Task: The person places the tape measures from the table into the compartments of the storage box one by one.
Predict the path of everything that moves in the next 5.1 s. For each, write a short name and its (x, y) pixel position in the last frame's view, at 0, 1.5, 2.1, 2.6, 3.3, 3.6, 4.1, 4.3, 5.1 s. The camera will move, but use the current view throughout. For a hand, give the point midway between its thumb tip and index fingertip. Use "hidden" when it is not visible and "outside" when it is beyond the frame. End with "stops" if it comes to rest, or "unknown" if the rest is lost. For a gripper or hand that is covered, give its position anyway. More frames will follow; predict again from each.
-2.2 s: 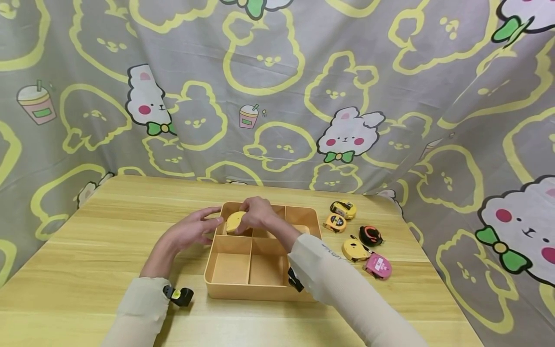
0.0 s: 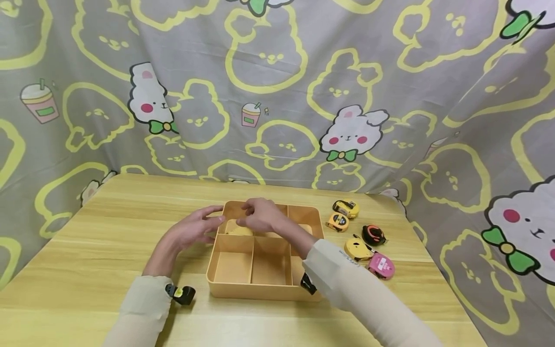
right hand: (237, 215) (246, 212) (267, 209) (290, 203) (322, 199) (330, 201) (336, 210) (338, 211) (338, 219)

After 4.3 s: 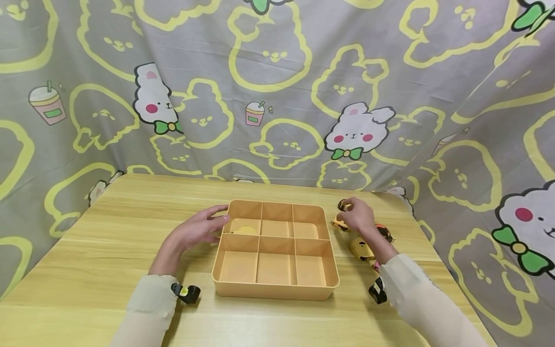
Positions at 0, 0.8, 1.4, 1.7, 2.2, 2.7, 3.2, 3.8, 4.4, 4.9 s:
right hand: (343, 210) (344, 218) (344, 218) (344, 219) (343, 223) (342, 225) (342, 225) stops

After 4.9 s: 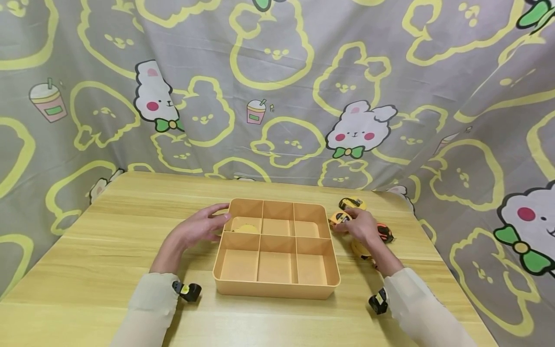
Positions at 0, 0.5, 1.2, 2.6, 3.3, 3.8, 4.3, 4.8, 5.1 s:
orange tape measure with dark blue label: (341, 219) (340, 214) (341, 207) (324, 205) (316, 208) (307, 209) (299, 213) (289, 216) (284, 218)
right hand: (342, 220) (340, 215) (341, 207) (322, 206) (314, 209) (305, 211) (296, 215) (285, 219) (280, 220)

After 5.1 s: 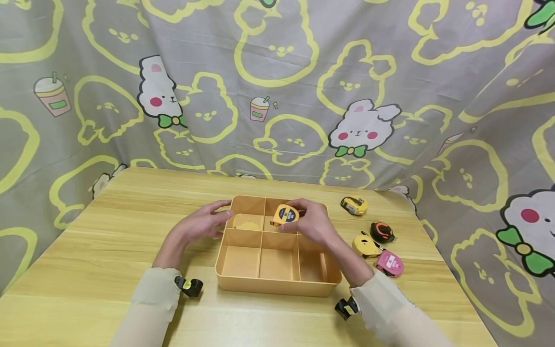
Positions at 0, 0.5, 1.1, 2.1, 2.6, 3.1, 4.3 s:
orange tape measure with dark blue label: (286, 216) (277, 217) (262, 224) (245, 237) (242, 241) (241, 244) (241, 250)
right hand: (282, 218) (272, 220) (257, 228) (239, 241) (236, 246) (236, 250) (236, 255)

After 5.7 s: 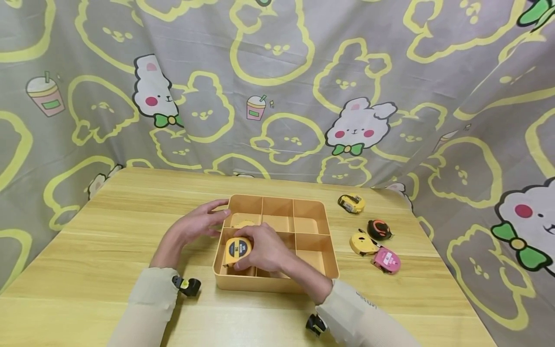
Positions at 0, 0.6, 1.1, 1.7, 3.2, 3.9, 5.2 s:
orange tape measure with dark blue label: (238, 250) (243, 266) stops
right hand: (233, 254) (233, 252) (233, 249) (238, 241) (265, 224) (287, 218) (332, 208)

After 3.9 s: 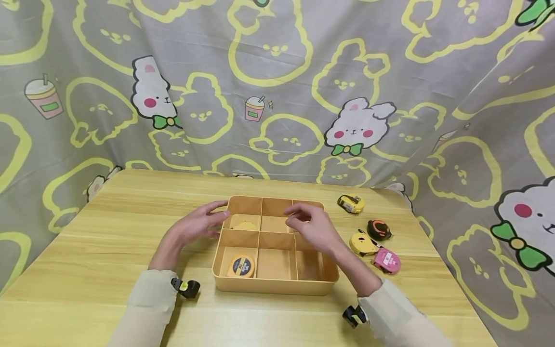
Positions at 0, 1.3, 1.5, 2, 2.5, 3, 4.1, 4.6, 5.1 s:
right hand: (286, 219) (332, 208) (336, 210) (348, 219) (355, 227) (358, 235) (359, 243) stops

